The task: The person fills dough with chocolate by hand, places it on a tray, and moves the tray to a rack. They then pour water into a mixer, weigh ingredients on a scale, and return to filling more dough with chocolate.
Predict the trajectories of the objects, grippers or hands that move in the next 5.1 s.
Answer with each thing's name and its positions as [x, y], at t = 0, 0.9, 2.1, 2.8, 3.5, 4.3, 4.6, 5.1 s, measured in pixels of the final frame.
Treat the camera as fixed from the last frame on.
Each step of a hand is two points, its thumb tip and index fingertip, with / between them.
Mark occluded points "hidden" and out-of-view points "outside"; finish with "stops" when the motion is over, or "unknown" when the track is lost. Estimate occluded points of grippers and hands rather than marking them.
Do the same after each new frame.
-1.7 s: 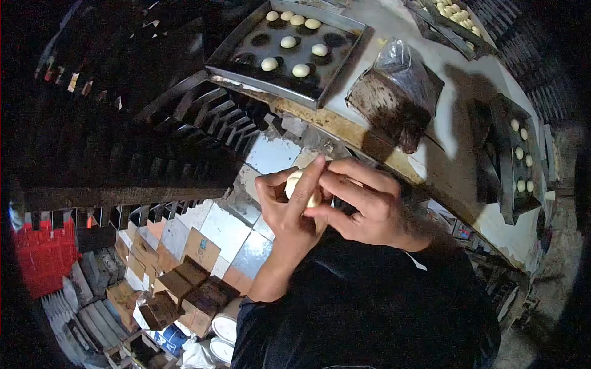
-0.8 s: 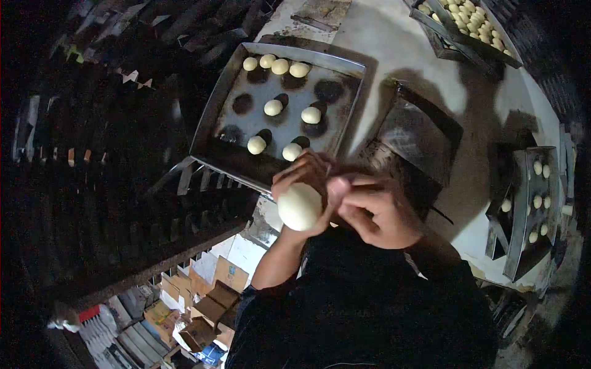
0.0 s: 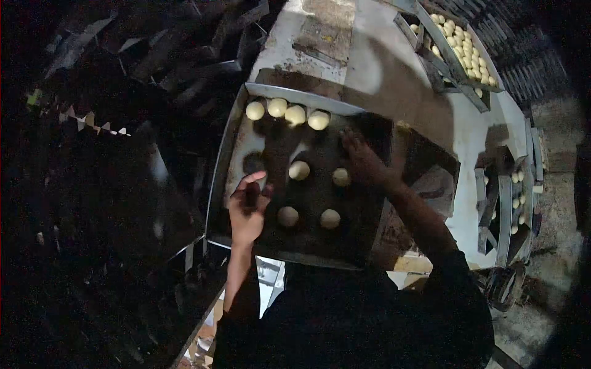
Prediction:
round dough ball: [319, 120] [447, 222] [407, 313] [420, 264] [433, 246] [431, 296] outside outside
dark-handled spoon: [450, 240] [450, 240] [450, 240] [436, 225] [445, 238] stops
left hand: [270, 191]/[264, 174] [460, 251]/[453, 208] [410, 322]/[413, 314] [430, 272]/[425, 259] [439, 249]/[437, 241] [444, 308]/[431, 297] outside/[397, 368] [401, 364]/outside
right hand: [343, 159]/[343, 133] [463, 235]/[464, 217] [444, 234]/[447, 223] [443, 239]/[437, 233] [456, 245]/[452, 238] [439, 313]/[444, 298] outside outside

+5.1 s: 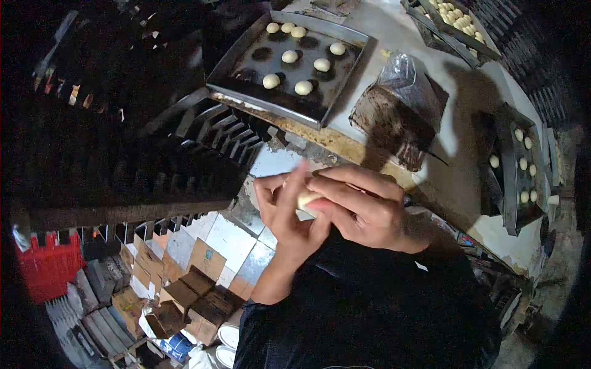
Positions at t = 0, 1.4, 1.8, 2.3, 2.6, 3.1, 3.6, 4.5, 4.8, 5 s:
round dough ball: [337, 49] [337, 49] [337, 49] [337, 49] [337, 49] [344, 36] [515, 82] [545, 172] stops
round dough ball: [307, 199] [328, 47] [318, 42] [309, 38] [309, 38] [312, 27] [490, 51] [538, 151] stops
pale dough piece: [298, 32] [298, 32] [298, 32] [298, 32] [298, 32] [248, 69] [397, 62] [479, 159] stops
metal baking tray: [290, 66] [290, 66] [290, 66] [290, 66] [292, 68] [292, 61] [476, 95] [526, 169] stops
left hand: [333, 197]/[305, 160] [292, 29]/[290, 37] [272, 25]/[268, 29] [242, 38]/[234, 27] [234, 53]/[234, 54] [235, 50]/[226, 51] [382, 19]/outside [540, 151]/[546, 139] [530, 167]/[537, 166] [535, 175]/[540, 168]
right hand: [319, 207]/[320, 183] [333, 32]/[325, 37] [301, 24]/[305, 22] [308, 16]/[316, 2] [339, 116]/[350, 112] [346, 96]/[363, 78] [540, 169]/[547, 155] [556, 213]/[558, 211] [539, 165]/[540, 156] [531, 160]/[531, 161]

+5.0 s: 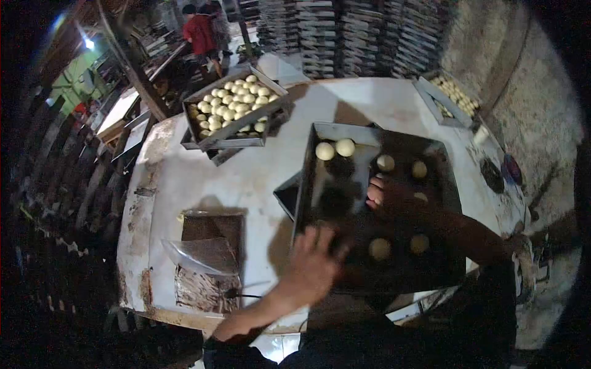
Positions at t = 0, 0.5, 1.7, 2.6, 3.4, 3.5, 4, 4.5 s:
left hand: [334, 266]/[347, 241] [360, 304]/[359, 286] [284, 271]/[287, 258] outside outside outside outside unknown
right hand: [370, 198]/[373, 196] [366, 210]/[370, 199] [424, 248]/[419, 234] outside outside unknown

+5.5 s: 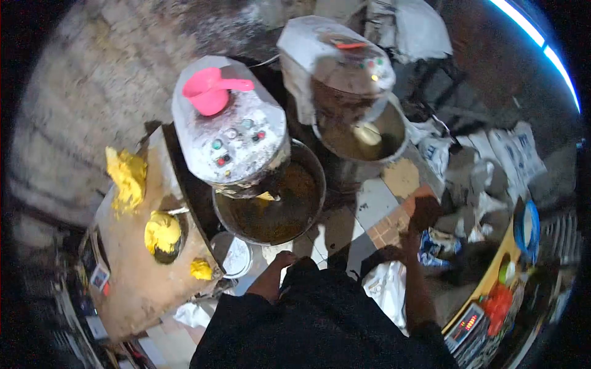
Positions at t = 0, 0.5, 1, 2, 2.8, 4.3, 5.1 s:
pink plastic water scoop: [209, 91] [209, 91] [215, 83] [377, 132] [378, 140] [374, 150] [377, 146]
left hand: [296, 259]/[298, 257] [304, 247]/[304, 252] [318, 244]/[318, 243] [364, 199]/[354, 202] [364, 204]/[357, 209] stops
right hand: [401, 234]/[403, 234] [231, 71]/[239, 72] [229, 68]/[244, 79] [404, 124]/[399, 121] [400, 131]/[395, 128] [395, 135]/[392, 137] [394, 128]/[402, 134]

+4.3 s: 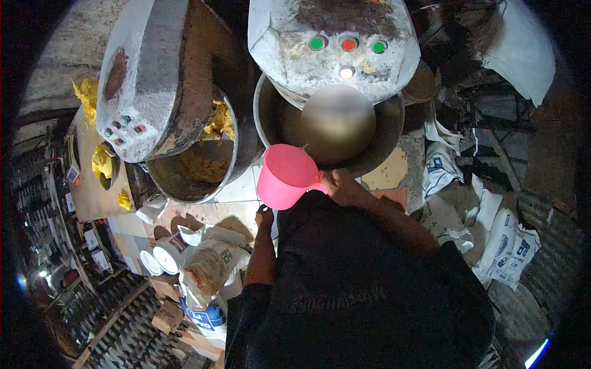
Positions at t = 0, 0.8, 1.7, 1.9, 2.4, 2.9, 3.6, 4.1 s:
pink plastic water scoop: [287, 176] [287, 180] [284, 183] [284, 182] [282, 180] [282, 183] [280, 188] [272, 187]
right hand: [322, 181]/[323, 176] [321, 177]/[333, 188] [324, 187]/[318, 178] [320, 185]/[319, 178] [320, 179]/[315, 181] [319, 183]/[317, 182] [318, 190]/[311, 180] [309, 186]/[304, 182]

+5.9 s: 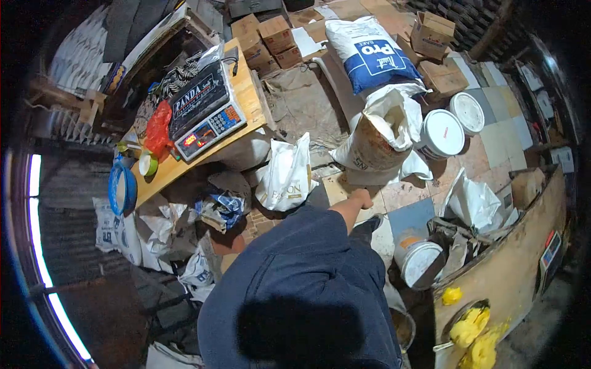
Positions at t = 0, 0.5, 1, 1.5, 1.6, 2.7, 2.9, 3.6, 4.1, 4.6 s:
red plastic bag: [159, 130] [159, 130] [159, 130] [163, 120] [161, 118] [142, 123] [143, 128] [143, 128] [143, 128] hidden

